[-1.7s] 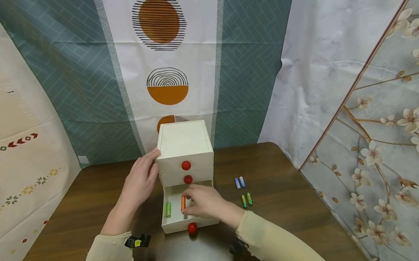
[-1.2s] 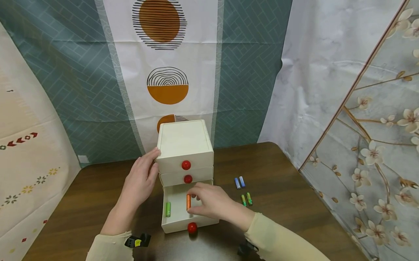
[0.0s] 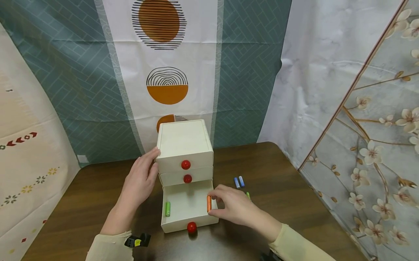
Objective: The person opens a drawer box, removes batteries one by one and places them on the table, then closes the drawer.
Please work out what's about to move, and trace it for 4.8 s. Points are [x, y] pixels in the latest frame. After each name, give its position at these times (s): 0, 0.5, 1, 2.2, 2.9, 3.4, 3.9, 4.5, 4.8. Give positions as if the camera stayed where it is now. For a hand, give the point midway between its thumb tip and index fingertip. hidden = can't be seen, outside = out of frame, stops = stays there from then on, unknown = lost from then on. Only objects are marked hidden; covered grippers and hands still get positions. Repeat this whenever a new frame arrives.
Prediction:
orange battery: [209, 204] [219, 205] [228, 205] [242, 217] [245, 219] stops
right hand: [207, 207] [216, 206] [225, 207] [240, 222] stops

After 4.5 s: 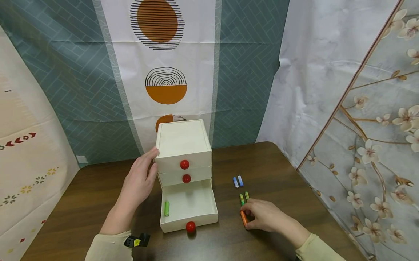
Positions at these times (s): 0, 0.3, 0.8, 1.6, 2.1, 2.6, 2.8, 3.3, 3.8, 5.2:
right hand: [241, 222] [241, 222] [241, 222] [241, 222] [241, 222] [239, 212] [234, 207] [219, 200] [203, 200] [179, 201]

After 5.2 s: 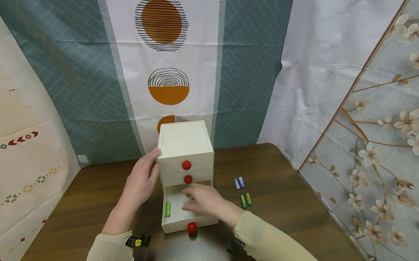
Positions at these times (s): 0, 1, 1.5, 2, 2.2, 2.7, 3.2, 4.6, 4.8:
right hand: [181, 202] [172, 208] [171, 209] [169, 211] stops

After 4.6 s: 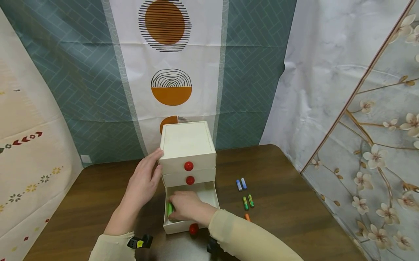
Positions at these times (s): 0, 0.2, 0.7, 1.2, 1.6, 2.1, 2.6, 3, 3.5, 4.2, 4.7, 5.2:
light green battery: [170, 210] [171, 210] [174, 207] [177, 206] [180, 204] [197, 203] [222, 202] [234, 204] [242, 203] [258, 209] [257, 214] [254, 217]
right hand: [168, 214] [170, 214] [170, 208] [173, 208] [177, 207] [194, 206] [219, 205] [232, 207] [240, 208] [254, 211] [254, 216] [251, 220]

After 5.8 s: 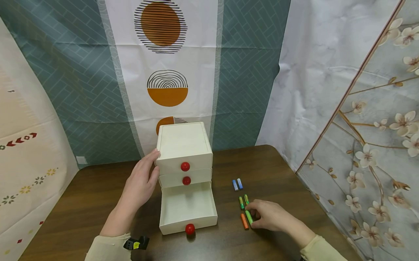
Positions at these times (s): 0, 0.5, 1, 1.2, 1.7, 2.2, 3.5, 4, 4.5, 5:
right hand: [246, 220] [245, 221] [245, 221] [245, 221] [244, 221] [243, 218] [226, 217] [215, 224] [204, 230] [192, 234]

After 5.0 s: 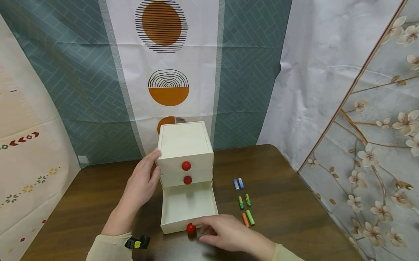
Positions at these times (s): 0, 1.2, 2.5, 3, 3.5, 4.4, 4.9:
white drawer with red knob: [189, 210] [188, 209] [189, 201] [188, 200] stops
right hand: [193, 233] [186, 236] [185, 224] [184, 221] [183, 219] stops

